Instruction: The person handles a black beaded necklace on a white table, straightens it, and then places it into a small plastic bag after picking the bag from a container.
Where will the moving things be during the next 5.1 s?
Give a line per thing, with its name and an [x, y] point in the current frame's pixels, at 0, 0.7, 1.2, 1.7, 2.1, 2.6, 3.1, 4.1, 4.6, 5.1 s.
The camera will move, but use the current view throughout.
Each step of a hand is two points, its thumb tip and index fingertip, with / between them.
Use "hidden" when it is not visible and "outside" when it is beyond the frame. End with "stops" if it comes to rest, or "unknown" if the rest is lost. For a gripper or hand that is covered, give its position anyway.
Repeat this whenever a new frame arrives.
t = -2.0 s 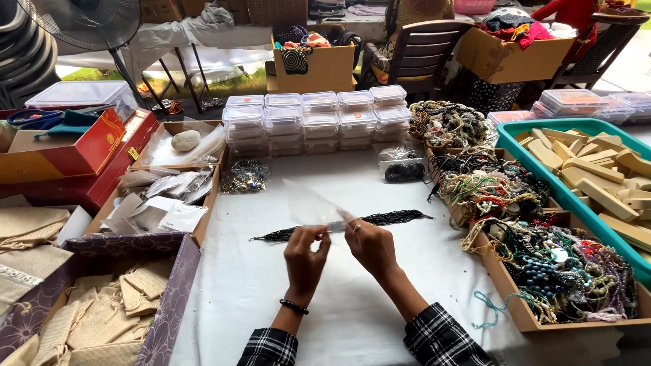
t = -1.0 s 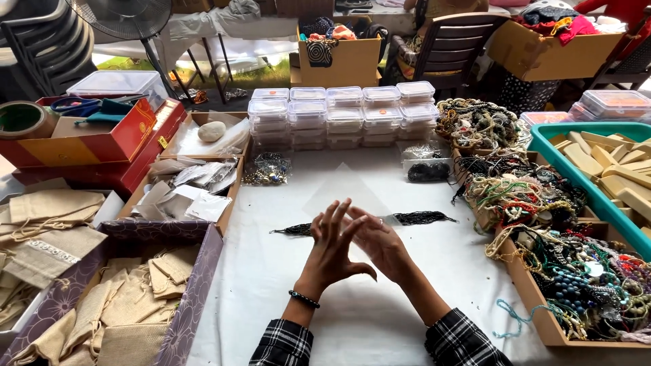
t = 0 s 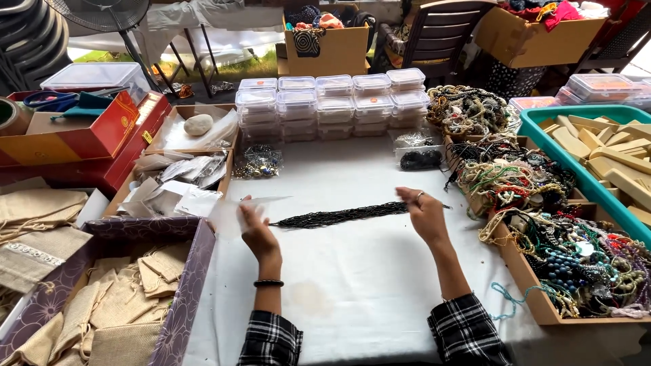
black beaded necklace: [344, 215] [362, 212] [351, 218] [350, 224] [361, 218] [378, 204] [387, 198] [339, 229] [337, 223] [313, 228]
small clear plastic bag: [247, 211] [259, 221] [239, 219] [229, 224] [261, 203] [350, 239] [342, 237] [329, 238] stops
left hand: [250, 201]/[245, 197] [273, 230]/[278, 224] [256, 222]/[261, 227] [248, 213]/[245, 205] [271, 221]/[222, 207] [321, 238]/[318, 213] [345, 244]/[351, 225] [328, 212]/[357, 230] [322, 216]/[359, 228] [297, 211]/[334, 216]
right hand: [408, 200]/[397, 189] [446, 191]/[448, 192] [406, 189]/[403, 184] [286, 238]/[282, 230] [310, 223]/[312, 220] [386, 165]/[385, 162] [389, 161]/[390, 153] [357, 168]/[359, 162] [347, 179]/[346, 172] [327, 235]/[320, 232]

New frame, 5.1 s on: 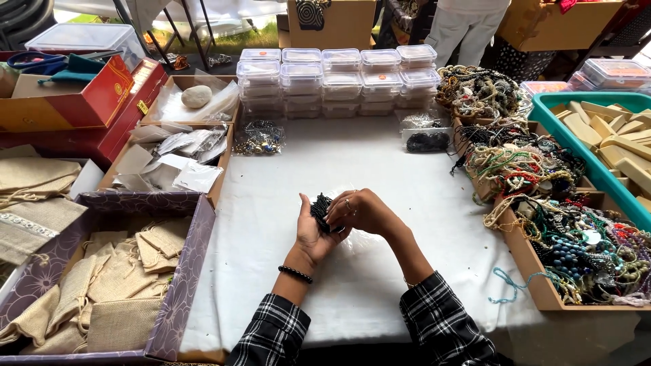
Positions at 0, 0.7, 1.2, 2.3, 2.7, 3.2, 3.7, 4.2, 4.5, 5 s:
black beaded necklace: [322, 212] [350, 212] [336, 201] [386, 200] stops
small clear plastic bag: [351, 238] [351, 238] [351, 238] [354, 238] [355, 233] [356, 224] [342, 220] [343, 218] [325, 227] [324, 212]
left hand: [303, 195]/[341, 201] [338, 221]/[335, 208] [326, 211]/[322, 197] [313, 233]/[326, 220] [329, 228]/[327, 211] [332, 232]/[325, 222] [333, 226]/[321, 210] [328, 222]/[321, 210] [332, 220]/[315, 210] [354, 236]/[335, 207]
right hand: [334, 220]/[327, 217] [342, 192]/[335, 197] [322, 201]/[309, 205] [401, 174]/[400, 185] stops

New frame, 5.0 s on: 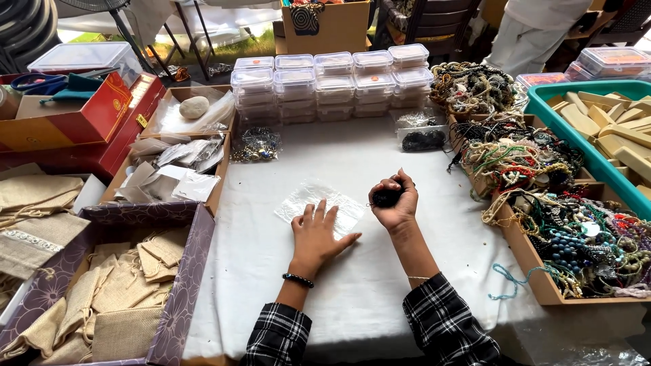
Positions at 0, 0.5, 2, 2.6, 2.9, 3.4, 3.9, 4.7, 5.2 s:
black beaded necklace: [387, 196] [382, 199] [357, 206] [352, 219] [356, 214] [349, 212] [346, 217] [354, 222] [341, 213]
small clear plastic bag: [319, 206] [319, 205] [305, 201] [300, 201] [306, 193] [296, 203] [292, 219] [304, 199] [305, 194]
left hand: [355, 233]/[335, 206] [343, 230]/[339, 220] [329, 209]/[324, 212] [326, 202]/[323, 207] [332, 206]/[327, 207] [331, 208]/[328, 210] [333, 217]/[326, 214] [334, 212]/[332, 201] [336, 211]/[335, 199]
right hand: [399, 168]/[400, 180] [391, 170]/[392, 180] [348, 189]/[351, 203] [334, 217]/[339, 224] [341, 205]/[337, 211] [347, 197]/[337, 199] [340, 204]/[334, 205] [342, 219]/[342, 222] [334, 205]/[331, 209]

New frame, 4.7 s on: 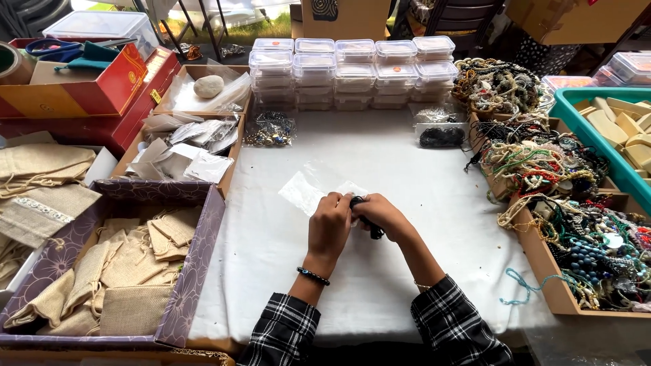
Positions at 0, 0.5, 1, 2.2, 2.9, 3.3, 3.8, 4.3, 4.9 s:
black beaded necklace: [366, 217] [353, 207] [368, 191] [366, 156] [382, 161] [394, 152] [392, 156] [389, 159] [364, 158]
small clear plastic bag: [317, 189] [318, 184] [368, 159] [301, 154] [334, 177] [341, 172] [351, 175] [353, 180] [330, 156]
left hand: [348, 205]/[347, 193] [350, 204]/[350, 192] [345, 199]/[343, 190] [288, 177]/[281, 170] [338, 195]/[329, 184] [351, 203]/[352, 186] [337, 191]/[341, 177] [352, 197]/[353, 181] [343, 184]/[340, 172]
right hand: [354, 213]/[354, 216] [347, 197]/[343, 202] [368, 181]/[364, 168] [358, 143]/[343, 148] [364, 153]/[358, 155] [370, 149]/[366, 148] [375, 148]/[358, 148] [378, 168]/[351, 153] [366, 155]/[335, 136]

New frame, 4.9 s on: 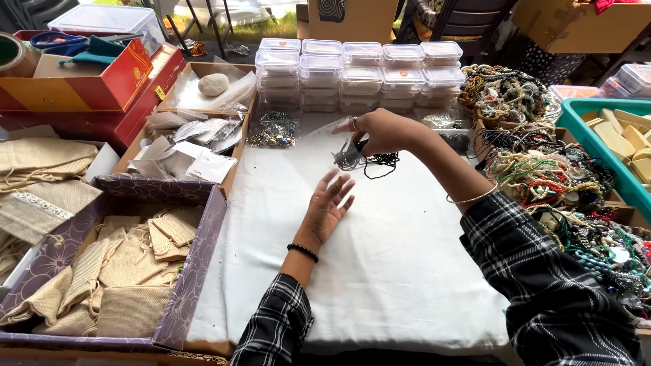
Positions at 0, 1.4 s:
black beaded necklace: [364, 158] [348, 143]
left hand: [341, 184]/[338, 171] [338, 159]/[342, 150]
right hand: [366, 154]/[334, 133] [377, 125]/[375, 118]

